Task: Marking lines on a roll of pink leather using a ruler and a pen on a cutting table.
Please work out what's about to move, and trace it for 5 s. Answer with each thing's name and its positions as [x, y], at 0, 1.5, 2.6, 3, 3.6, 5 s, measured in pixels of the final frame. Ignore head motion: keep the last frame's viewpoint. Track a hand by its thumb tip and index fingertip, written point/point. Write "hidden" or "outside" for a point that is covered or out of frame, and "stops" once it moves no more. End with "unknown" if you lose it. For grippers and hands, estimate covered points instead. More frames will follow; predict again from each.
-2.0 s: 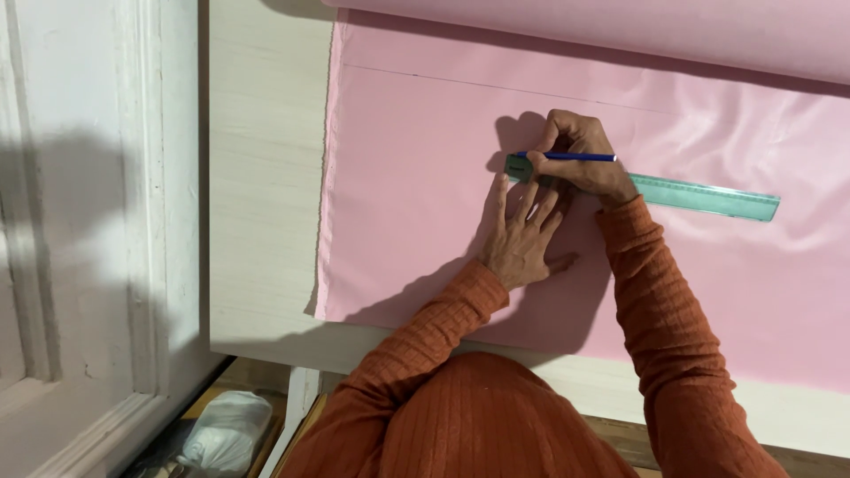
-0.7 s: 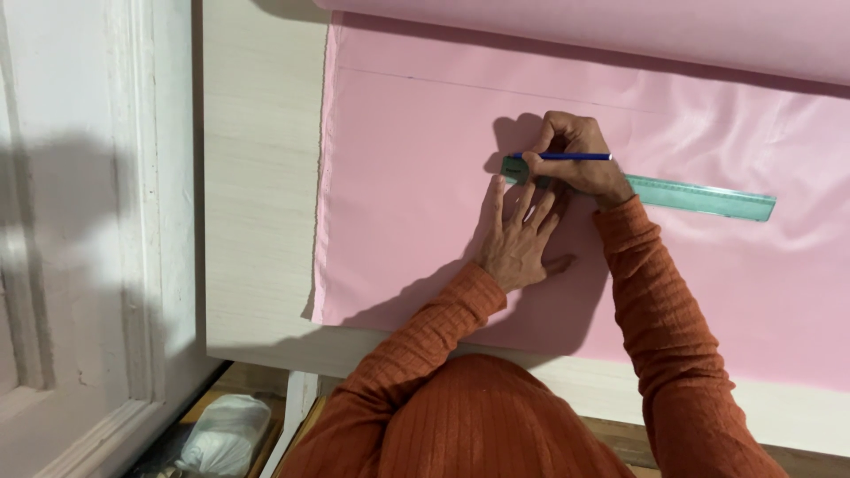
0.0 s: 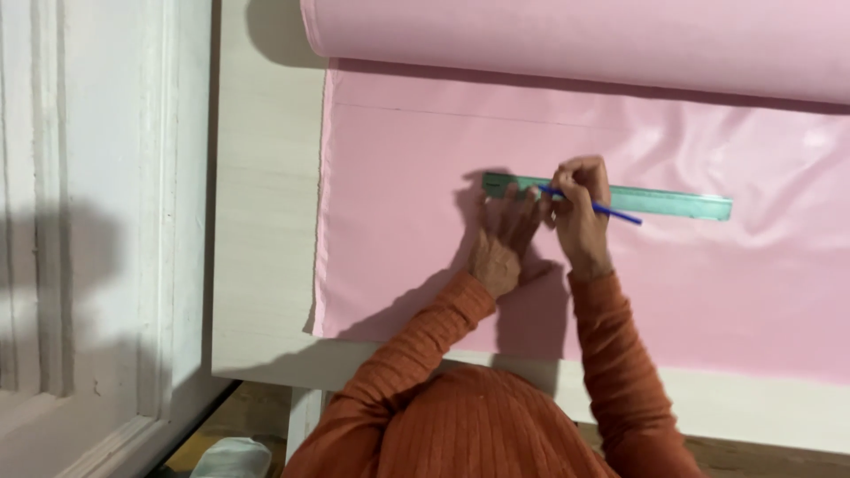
green transparent ruler: [607, 197] [566, 215] [579, 206] [602, 257] [842, 327] outside
blue pen: [591, 206] [694, 364] [743, 419] [781, 404] outside outside
left hand: [554, 263]/[544, 201] [537, 261]/[532, 226] [553, 253]/[538, 212] [568, 316]/[561, 275] [772, 375]/[771, 325] [778, 378]/[790, 336]
right hand: [565, 178]/[566, 167] [695, 337]/[666, 328] [743, 392]/[726, 386] [781, 379]/[752, 370] outside outside

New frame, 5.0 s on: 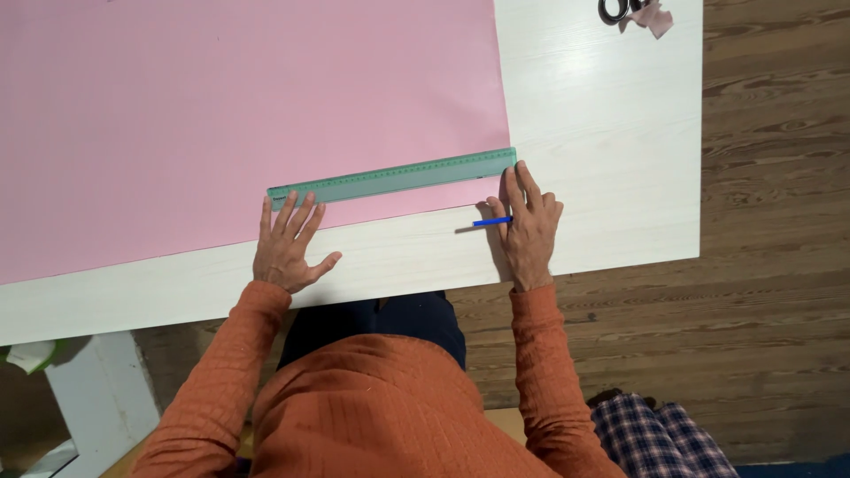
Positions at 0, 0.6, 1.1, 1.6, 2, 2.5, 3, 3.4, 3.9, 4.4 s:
green transparent ruler: [393, 178] [394, 177] [422, 172] [407, 165] [392, 164] [396, 158] stops
blue pen: [502, 220] [502, 220] [554, 215] [330, 153] [329, 156] [311, 153] [329, 155] [329, 154] [328, 153] [311, 150]
left hand: [341, 251]/[326, 205] [339, 252]/[324, 204] [372, 239]/[348, 191] [370, 238]/[349, 187] [363, 235]/[344, 190] [368, 236]/[348, 183] [367, 233]/[347, 188] [365, 231]/[352, 187] [362, 226]/[349, 188] [365, 223]/[353, 184]
right hand: [486, 195]/[506, 167] [486, 194]/[506, 167] [561, 193]/[541, 189] [297, 172]/[307, 162] [298, 168]/[309, 161] [286, 167]/[297, 156] [297, 164]/[310, 157] [295, 163]/[308, 158] [296, 162]/[310, 155] [285, 165]/[300, 152]

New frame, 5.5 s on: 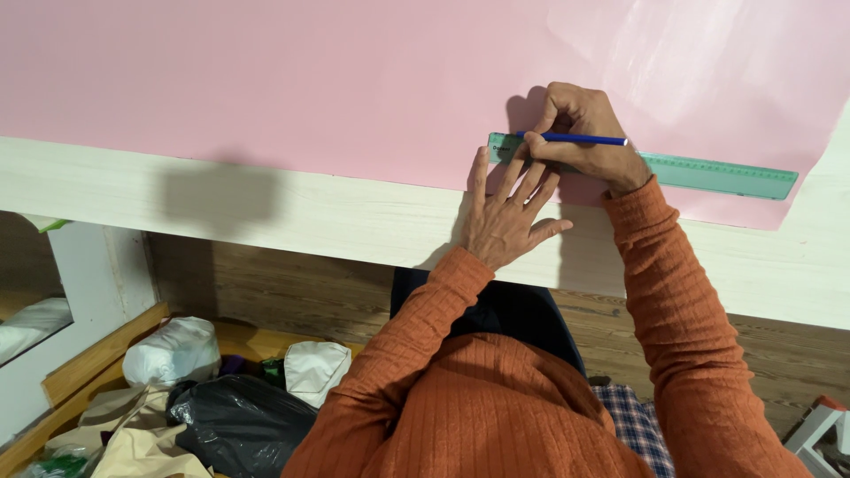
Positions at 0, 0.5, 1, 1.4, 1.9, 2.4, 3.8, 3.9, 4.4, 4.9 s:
green transparent ruler: [641, 167] [643, 167] [642, 168] [642, 167] [643, 165] [644, 168] [439, 168] [440, 168] [433, 163] [433, 162]
blue pen: [571, 138] [571, 136] [560, 140] [560, 138] [561, 136] [565, 138] [555, 238] stops
left hand: [569, 228]/[555, 172] [571, 226]/[555, 176] [570, 222]/[554, 176] [570, 222]/[556, 175] [571, 220]/[557, 173] [570, 215]/[557, 177] [378, 220]/[365, 173] [375, 218]/[365, 172] [374, 212]/[358, 166] [377, 211]/[356, 164]
right hand: [523, 144]/[554, 136] [523, 142]/[550, 132] [514, 143]/[538, 135] [516, 139]/[539, 134] [515, 141]/[539, 132] [515, 133]/[529, 128] [558, 212]/[570, 193] [572, 217]/[563, 193] stops

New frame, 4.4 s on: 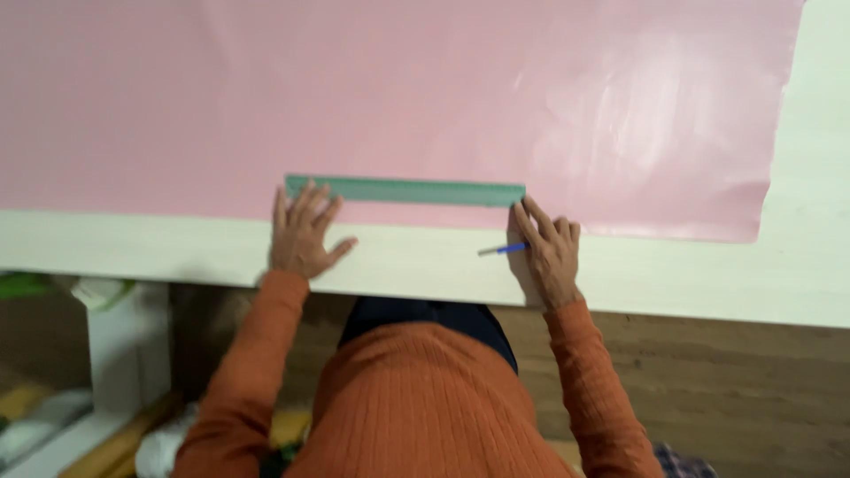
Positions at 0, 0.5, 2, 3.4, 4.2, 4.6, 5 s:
green transparent ruler: [405, 191] [405, 190] [433, 182] [445, 169] [439, 164] stops
blue pen: [513, 248] [516, 248] [542, 238] [378, 149] stops
left hand: [358, 238]/[342, 198] [360, 237]/[340, 197] [383, 227]/[366, 189] [404, 223]/[390, 187] [402, 216]/[384, 179] stops
right hand: [527, 225]/[513, 203] [530, 223]/[516, 202] [555, 213]/[540, 192] [346, 148]/[361, 144] stops

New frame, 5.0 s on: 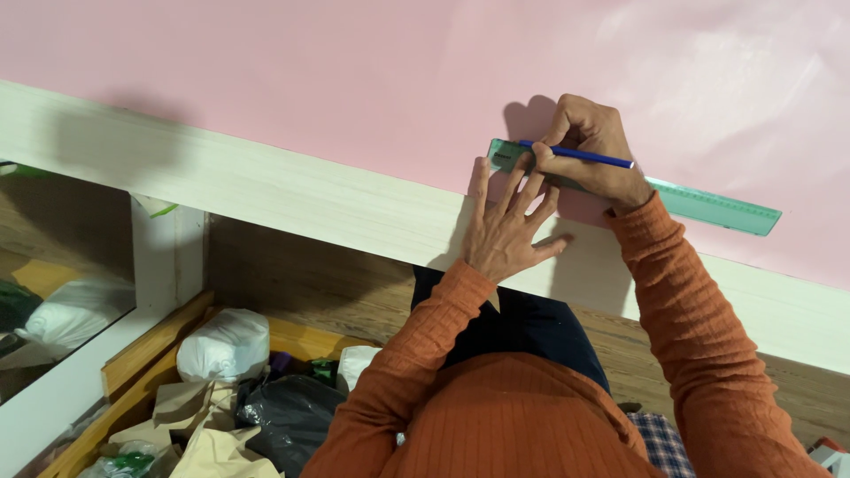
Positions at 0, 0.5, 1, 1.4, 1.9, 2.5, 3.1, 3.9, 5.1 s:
green transparent ruler: [634, 190] [635, 191] [643, 189] [646, 188] [647, 188] [646, 186] [645, 187] [651, 189] [475, 200]
blue pen: [576, 154] [575, 155] [570, 148] [580, 146] [578, 147] [576, 146] [574, 146] [576, 148] [620, 277]
left hand: [567, 231]/[552, 187] [567, 232]/[552, 188] [565, 237]/[557, 192] [575, 232]/[561, 189] [579, 232]/[562, 189] [579, 240]/[561, 187] [578, 239]/[562, 190] [583, 230]/[564, 189] [406, 249]/[394, 196]
right hand: [532, 143]/[550, 144] [528, 145]/[544, 146] [525, 136]/[542, 136] [540, 129]/[554, 130] [543, 127]/[556, 127] [531, 146]/[559, 143] [528, 147]/[558, 141] [534, 138]/[552, 138] [598, 256]/[601, 235]

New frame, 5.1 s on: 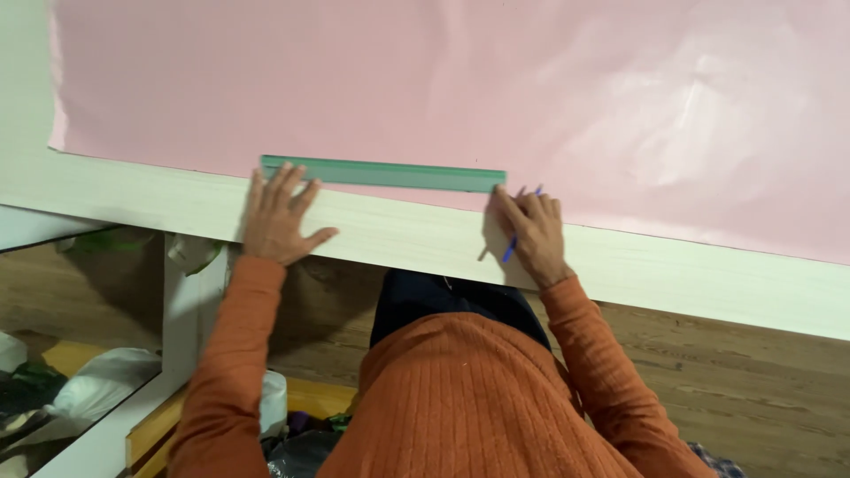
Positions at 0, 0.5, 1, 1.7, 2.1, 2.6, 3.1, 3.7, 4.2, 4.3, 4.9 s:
green transparent ruler: [384, 174] [385, 166] [388, 161] [411, 155] [448, 156] [436, 146] [433, 145] [438, 149] stops
blue pen: [522, 226] [527, 221] [529, 220] [543, 209] [365, 127] [359, 123] [365, 125] [354, 117] stops
left hand: [335, 227]/[317, 180] [333, 221]/[321, 171] [333, 217]/[321, 166] [349, 212]/[338, 157] [386, 214]/[375, 170] [380, 209]/[371, 161] [379, 206]/[370, 162] [392, 216]/[375, 159] stops
right hand: [501, 211]/[497, 190] [497, 205]/[499, 180] [500, 204]/[502, 179] [532, 189]/[538, 163] [332, 129]/[345, 122] [330, 121]/[344, 119] [334, 122]/[350, 121] [326, 123]/[346, 115] stops

